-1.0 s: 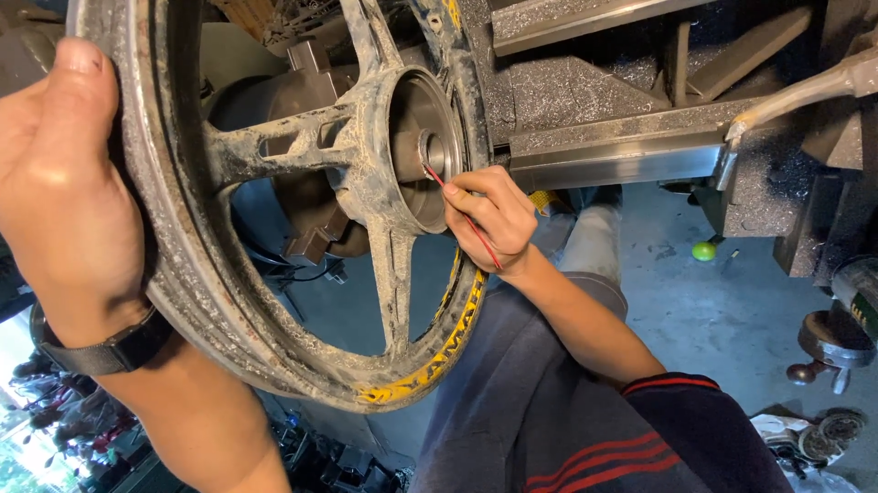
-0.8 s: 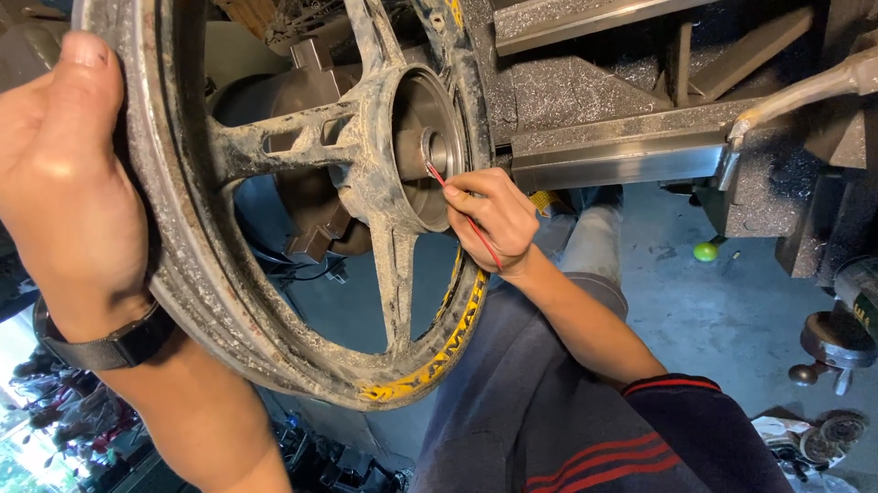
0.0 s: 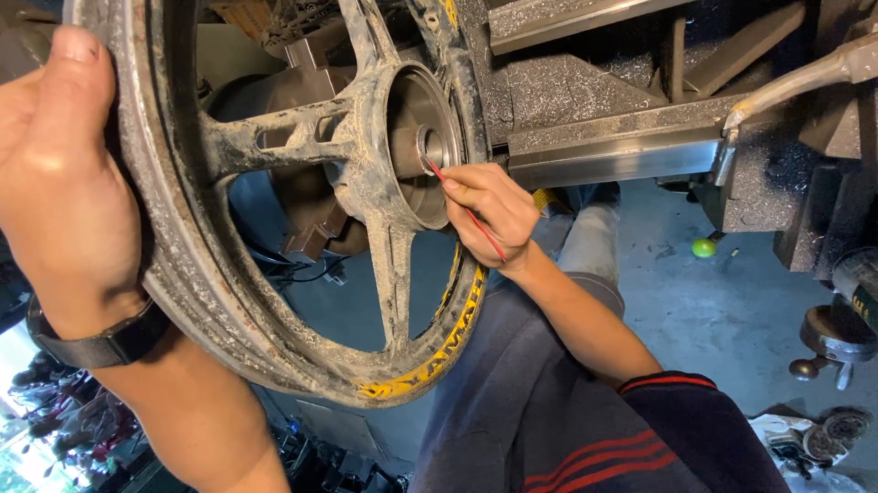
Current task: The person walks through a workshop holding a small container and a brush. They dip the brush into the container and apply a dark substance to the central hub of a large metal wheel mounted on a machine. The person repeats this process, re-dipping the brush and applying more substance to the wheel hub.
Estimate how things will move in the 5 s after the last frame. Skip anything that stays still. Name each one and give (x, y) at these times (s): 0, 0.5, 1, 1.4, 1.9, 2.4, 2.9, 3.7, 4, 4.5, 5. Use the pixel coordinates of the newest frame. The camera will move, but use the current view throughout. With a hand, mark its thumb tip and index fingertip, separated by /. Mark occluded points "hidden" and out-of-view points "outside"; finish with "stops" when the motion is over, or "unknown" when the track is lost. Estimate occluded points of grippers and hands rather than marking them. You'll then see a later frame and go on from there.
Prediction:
metal motorcycle wheel: (375, 145) (378, 146) (371, 143) (361, 142) (364, 143) (367, 141) (374, 149) (362, 159) (385, 140) stops
thin red brush: (468, 211) (490, 212) (489, 199) (478, 209) (470, 196) (472, 219) (507, 212) (528, 217) (570, 289) (697, 457) outside
left hand: (74, 40)/(134, 135) (79, 42)/(140, 144) (188, 322)/(223, 247) (236, 357)/(249, 279) (243, 355)/(265, 285) (246, 359)/(262, 288) (438, 295)/(418, 276) (327, 387)/(349, 344) (426, 319)/(432, 317) (634, 405)/(646, 408) outside
right hand: (446, 189)/(449, 192) (457, 185)/(461, 188) (450, 170)/(458, 174) (449, 180)/(456, 188) (442, 165)/(445, 170) (449, 191)/(454, 198) (477, 187)/(480, 190) (491, 186)/(493, 191) (538, 267)/(544, 271) (657, 428)/(663, 427) outside

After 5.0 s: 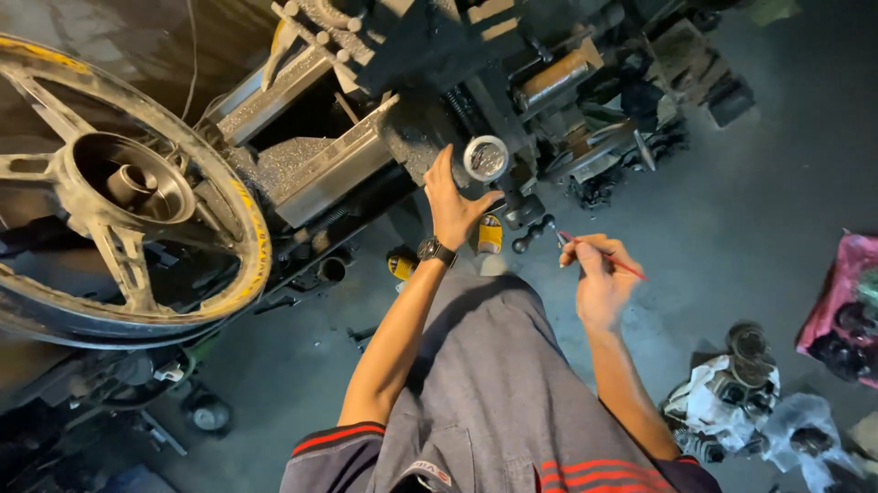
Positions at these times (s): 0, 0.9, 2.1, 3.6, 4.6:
thin red brush: (604, 256) (520, 245) (511, 251) (502, 260) (493, 260)
green and silver drink can: (484, 159) (448, 243) (438, 247) stops
left hand: (502, 191)/(449, 145) (474, 252)/(428, 222) (460, 258)/(417, 231) stops
right hand: (578, 242)/(579, 249) (483, 244)/(486, 242) (476, 251)/(479, 250) (470, 260)/(474, 268) (469, 259)/(474, 269)

